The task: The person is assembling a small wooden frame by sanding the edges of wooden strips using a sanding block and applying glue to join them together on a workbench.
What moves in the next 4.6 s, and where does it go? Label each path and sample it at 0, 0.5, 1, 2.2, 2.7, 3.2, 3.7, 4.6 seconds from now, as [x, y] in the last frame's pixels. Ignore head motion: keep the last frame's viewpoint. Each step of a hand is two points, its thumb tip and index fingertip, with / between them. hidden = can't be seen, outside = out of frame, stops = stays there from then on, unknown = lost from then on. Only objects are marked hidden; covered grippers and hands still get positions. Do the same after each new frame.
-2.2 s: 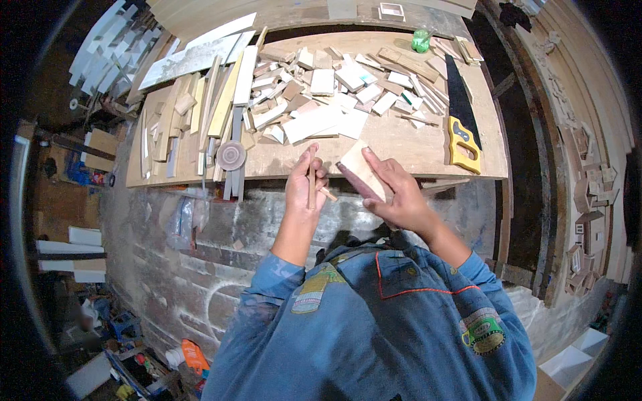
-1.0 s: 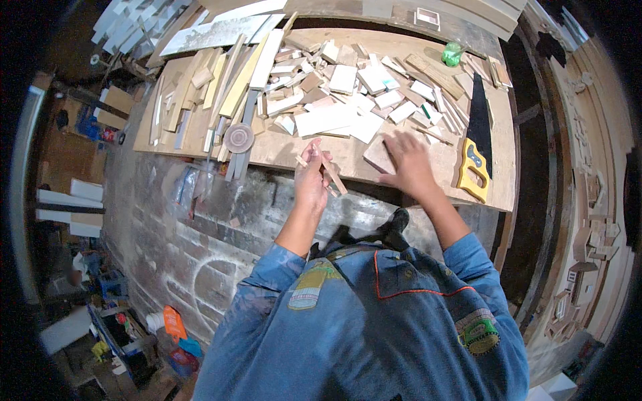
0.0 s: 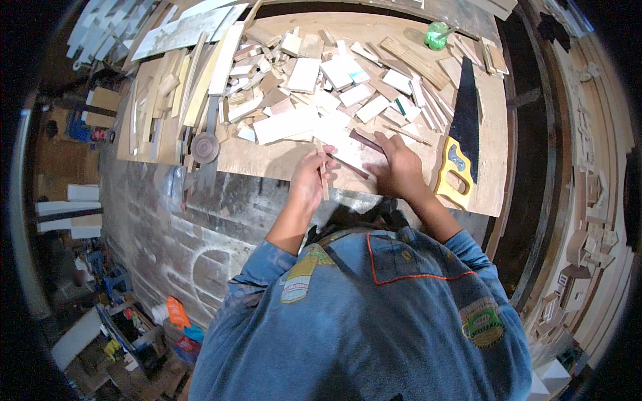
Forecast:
wooden sanding block with maroon sandpaper: [356, 152] [366, 156] [366, 156] [343, 159] [312, 147] stops
thin wooden strip: [324, 172] [338, 188] hidden [297, 189] [327, 189] [382, 146] [375, 140] [374, 137]
thin wooden strip: [367, 142] [358, 155] [372, 155] [356, 147] [354, 129] [405, 157] [389, 160] [384, 180]
left hand: [321, 154]/[329, 150] [345, 172]/[350, 164] [353, 162]/[351, 153] [293, 172]/[295, 170] [325, 176]/[323, 171] [381, 151]/[377, 146] [370, 145]/[369, 136] [371, 154]/[364, 153]
right hand: [371, 167]/[378, 137] [378, 168]/[376, 161] [387, 168]/[385, 160] [356, 176]/[369, 152] [359, 144]/[359, 127] [420, 167]/[418, 163] [411, 174]/[409, 161] [403, 192]/[402, 186]

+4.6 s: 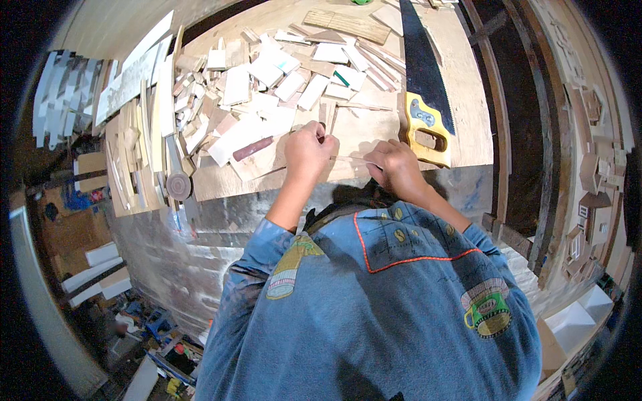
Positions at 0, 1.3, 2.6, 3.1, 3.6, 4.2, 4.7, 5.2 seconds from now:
thin wooden strip: [327, 119] [326, 128] [324, 130] [324, 132] [324, 132] [324, 132] [299, 120] [276, 118]
flat glue applicator stick: hidden hidden outside outside outside outside [349, 102] [325, 154]
left hand: [330, 138]/[323, 139] [328, 156]/[320, 143] [328, 159]/[323, 155] [326, 160]/[323, 157] [321, 154]/[321, 154] [327, 162]/[323, 161] [303, 154]/[308, 151] [297, 158]/[300, 155]
right hand: [374, 167]/[371, 161] [375, 166]/[373, 154] [384, 164]/[384, 156] outside outside outside [384, 102]/[378, 94] [363, 149]/[358, 140]

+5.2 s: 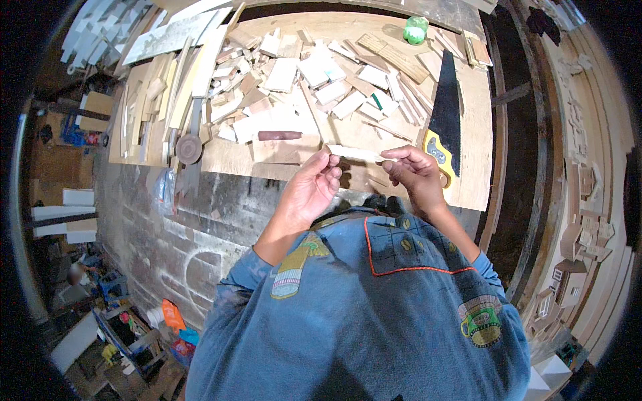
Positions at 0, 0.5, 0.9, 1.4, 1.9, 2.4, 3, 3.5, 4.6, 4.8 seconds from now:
thin wooden strip: [316, 113] [320, 127] [328, 124] [339, 122] [335, 122] [329, 137] [340, 140] [350, 139] stops
flat glue applicator stick: [358, 154] [356, 166] [363, 166] [365, 160] [386, 113] [444, 39] [432, 32] [423, 26] stops
left hand: [322, 155]/[326, 153] [325, 166]/[329, 165] [329, 165]/[334, 161] [333, 161]/[337, 158] [328, 158]/[331, 155] [322, 167]/[322, 164] [328, 170]/[326, 168] [337, 168]/[334, 166] stops
right hand: [385, 164]/[382, 155] [389, 168]/[381, 166] [393, 167]/[389, 165] [387, 170]/[386, 161] [410, 119]/[410, 114] [455, 51]/[455, 47] [395, 32]/[393, 21] [375, 130]/[368, 121] [366, 148]/[362, 140] [364, 166]/[365, 153]

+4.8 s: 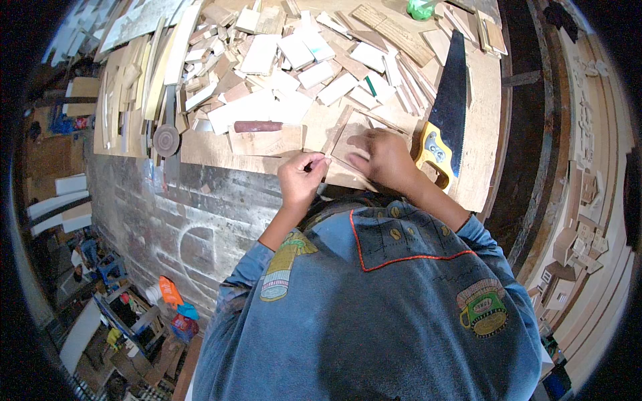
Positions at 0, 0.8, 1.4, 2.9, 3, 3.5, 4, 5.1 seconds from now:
thin wooden strip: [381, 121] [381, 121] [381, 121] [360, 121] [358, 125] [367, 126] [363, 119] [369, 120]
left hand: [325, 160]/[322, 159] [325, 160]/[323, 153] [326, 160]/[324, 154] [325, 125]/[323, 114] [337, 126]/[333, 114] [337, 115]/[337, 106] [334, 104]/[338, 111] [332, 114]/[336, 99]
right hand: [353, 159]/[355, 143] [354, 170]/[351, 160] [353, 170]/[353, 162] [382, 143]/[376, 138] [379, 148]/[374, 139] [380, 153]/[381, 123] [391, 128]/[380, 133] [388, 131]/[388, 123]

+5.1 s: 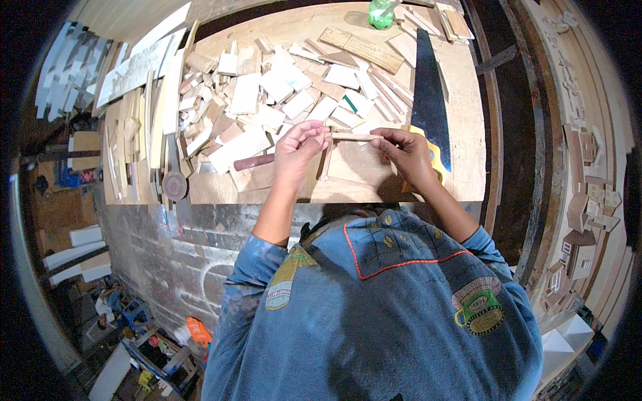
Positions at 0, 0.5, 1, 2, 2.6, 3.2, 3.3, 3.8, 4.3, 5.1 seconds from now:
thin wooden strip: [354, 136] [339, 141] [346, 139] [339, 146] [322, 129] [339, 126] [345, 128] [360, 153] [360, 156] [356, 145]
flat glue applicator stick: [390, 7] [390, 7] [390, 7] [390, 7] [388, 6] [386, 43] [382, 74] [375, 103] [375, 100] [374, 96]
left hand: [319, 138]/[320, 123] [305, 137]/[304, 126] [318, 134]/[317, 125] [333, 134]/[346, 131] [308, 114]/[315, 113] [334, 120]/[339, 112] [340, 119]/[345, 112] [350, 127]/[359, 122] [351, 132]/[359, 125] [351, 123]/[354, 116]
right hand: [373, 143]/[373, 136] [368, 147]/[364, 143] [359, 149]/[361, 138] [346, 103]/[338, 97] outside/[389, 1] [422, 28]/[408, 28] [413, 60]/[399, 59] [411, 110]/[405, 100] [415, 113]/[409, 105] [407, 93]/[400, 87]

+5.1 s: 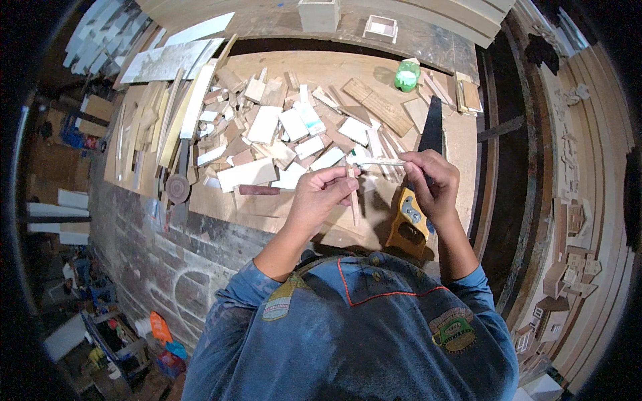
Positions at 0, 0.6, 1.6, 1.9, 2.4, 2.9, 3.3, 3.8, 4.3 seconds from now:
thin wooden strip: [354, 198] [353, 191] [362, 206] [356, 200] [357, 192] stops
flat glue applicator stick: [379, 160] [420, 68] [418, 76] [418, 76] [418, 76] [418, 76] [418, 76] [418, 76] hidden
left hand: [354, 179]/[357, 172] [341, 175]/[345, 167] [327, 192]/[323, 178] [330, 200]/[325, 188] [328, 200]/[326, 185] [329, 200]/[328, 186] [329, 201]/[328, 187] [331, 203]/[330, 187] [327, 199]/[323, 189]
right hand: [408, 163]/[403, 157] [438, 68]/[440, 64] [372, 216]/[373, 211] [368, 211]/[372, 206] [370, 202]/[372, 195] [368, 197]/[367, 191] stops

